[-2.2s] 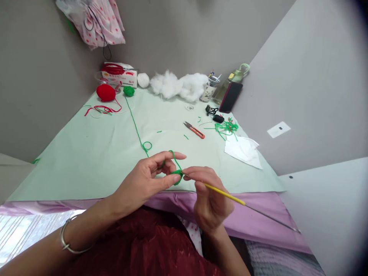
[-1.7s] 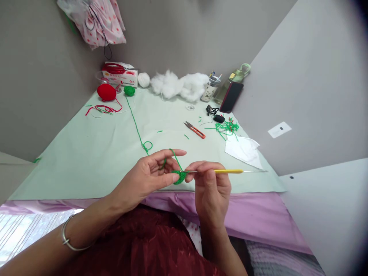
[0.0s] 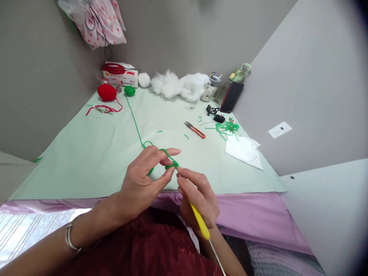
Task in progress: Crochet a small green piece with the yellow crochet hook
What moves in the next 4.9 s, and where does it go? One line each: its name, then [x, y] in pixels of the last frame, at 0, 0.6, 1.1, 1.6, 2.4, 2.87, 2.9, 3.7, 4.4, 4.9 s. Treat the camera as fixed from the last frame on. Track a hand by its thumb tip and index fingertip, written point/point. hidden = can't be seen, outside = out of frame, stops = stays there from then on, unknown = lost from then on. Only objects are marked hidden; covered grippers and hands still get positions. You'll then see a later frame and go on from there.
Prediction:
yellow crochet hook: [199, 220] [213, 211] [230, 178] [231, 197] [218, 218] [215, 212] [211, 208] [224, 184] [218, 174] [214, 174]
small green crochet piece: [173, 166] [176, 170] [179, 176] [178, 176] [174, 170] [179, 170] [179, 169] [175, 177] [173, 175] [177, 176]
left hand: [171, 164]/[179, 155] [174, 170]/[179, 151] [180, 172]/[185, 156] [178, 172]/[183, 156] [173, 169]/[177, 147] [180, 172]/[179, 146] [180, 172]/[178, 145] [179, 173]/[186, 156] [172, 175]/[182, 156] [183, 175]/[186, 157]
right hand: [178, 187]/[177, 179] [184, 186]/[181, 181] [209, 172]/[199, 174] [201, 183]/[191, 181] [185, 189]/[185, 182] [191, 185]/[186, 178] [191, 184]/[186, 177] [202, 177]/[192, 177] [204, 169]/[197, 174] [195, 169]/[186, 169]

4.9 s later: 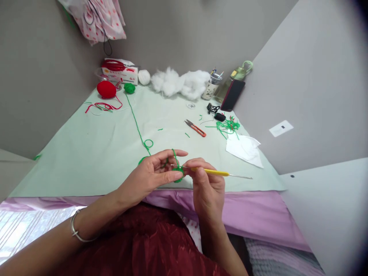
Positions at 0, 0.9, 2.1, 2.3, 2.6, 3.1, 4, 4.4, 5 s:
yellow crochet hook: [215, 172] [212, 168] [227, 179] [227, 179] [226, 182] [215, 200] [218, 182] [218, 186] [220, 166]
left hand: [184, 173]/[187, 155] [185, 174]/[188, 147] [183, 165]/[176, 165] [182, 164]/[176, 164] [181, 165]/[175, 166] [183, 168]/[172, 164] [184, 163]/[187, 151] [188, 167]/[190, 152] [184, 174]/[185, 148]
right hand: [196, 167]/[187, 167] [199, 166]/[192, 166] [204, 170]/[196, 170] [203, 170]/[195, 169] [202, 172]/[193, 172] [191, 178]/[184, 174] [195, 169]/[188, 165] [198, 170]/[190, 166] [203, 162]/[197, 164]

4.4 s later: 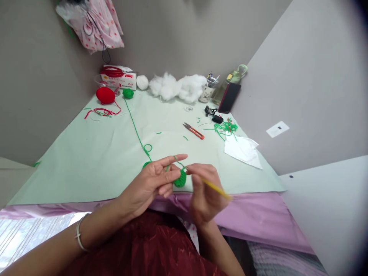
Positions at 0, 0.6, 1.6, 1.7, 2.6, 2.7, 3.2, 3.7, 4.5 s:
yellow crochet hook: [216, 188] [217, 169] [219, 201] [213, 205] [223, 174] [216, 175] [220, 176] [226, 191] [225, 186]
small green crochet piece: [181, 179] [181, 177] [175, 171] [174, 170] [176, 177] [179, 179] [177, 173] stops
left hand: [186, 170]/[187, 155] [182, 177]/[183, 151] [177, 172]/[180, 151] [178, 172]/[180, 152] [182, 176]/[182, 149] [183, 178]/[184, 151] [182, 171]/[181, 149] [180, 168]/[180, 153] [181, 169]/[172, 140]
right hand: [195, 172]/[188, 169] [201, 165]/[194, 166] [193, 186]/[183, 181] [191, 185]/[182, 179] [204, 172]/[196, 175] [198, 172]/[190, 173] [199, 171]/[192, 169] [202, 179]/[192, 176] [203, 176]/[196, 173]

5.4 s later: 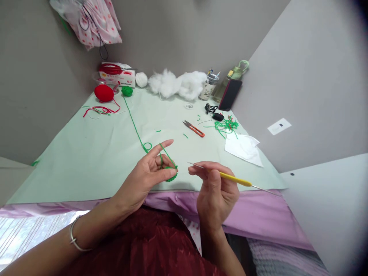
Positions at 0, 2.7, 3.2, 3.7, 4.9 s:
yellow crochet hook: [233, 179] [231, 117] [218, 130] [250, 152] [200, 155]
small green crochet piece: [171, 174] [229, 135] [211, 153] [218, 177] [163, 171]
left hand: [181, 168]/[172, 141] [122, 117]/[120, 124] [156, 108]/[155, 126] unknown
right hand: [211, 169]/[202, 167] [230, 120]/[227, 133] [212, 134]/[202, 146] [232, 151]/[216, 159] [180, 152]/[171, 156]

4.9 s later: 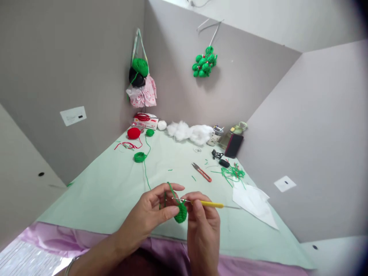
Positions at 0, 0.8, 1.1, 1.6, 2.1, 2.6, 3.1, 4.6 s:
yellow crochet hook: [211, 204] [215, 207] [212, 204] [216, 201] [224, 216] [219, 231] [223, 232] [220, 211]
small green crochet piece: [181, 213] [186, 206] [180, 208] [179, 208] [176, 205] [175, 204] [175, 205] [178, 208]
left hand: [180, 206]/[182, 191] [187, 207]/[181, 177] [182, 202]/[181, 177] [182, 206]/[181, 179] [178, 205]/[181, 182] [178, 203]/[180, 182] [179, 205]/[180, 183] [182, 201]/[183, 182]
right hand: [196, 198]/[188, 200] [198, 198]/[191, 198] [196, 198]/[188, 200] [204, 198]/[196, 202] [204, 210]/[195, 209] [196, 217]/[188, 213] [200, 217]/[191, 214] [204, 205]/[195, 208]

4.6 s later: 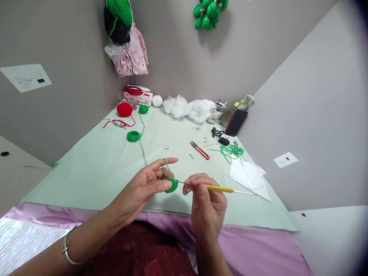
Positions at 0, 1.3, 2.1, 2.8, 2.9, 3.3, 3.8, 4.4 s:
yellow crochet hook: [219, 189] [216, 184] [214, 207] [211, 193] [200, 211] [211, 185] [211, 194] [231, 135]
small green crochet piece: [171, 186] [178, 188] [171, 184] [175, 191] [176, 191] [178, 187] [176, 196] [188, 189]
left hand: [176, 179]/[178, 159] [179, 185]/[186, 170] [173, 186]/[182, 174] [182, 185]/[184, 166] [182, 183]/[183, 164] [180, 186]/[180, 173] [179, 194]/[178, 163] [196, 191]/[194, 187]
right hand: [201, 183]/[191, 186] [197, 179]/[189, 180] [188, 195]/[180, 191] [188, 185]/[181, 183] [184, 189]/[177, 184] [195, 180]/[187, 182] [198, 196]/[188, 200] [218, 128]/[212, 131]

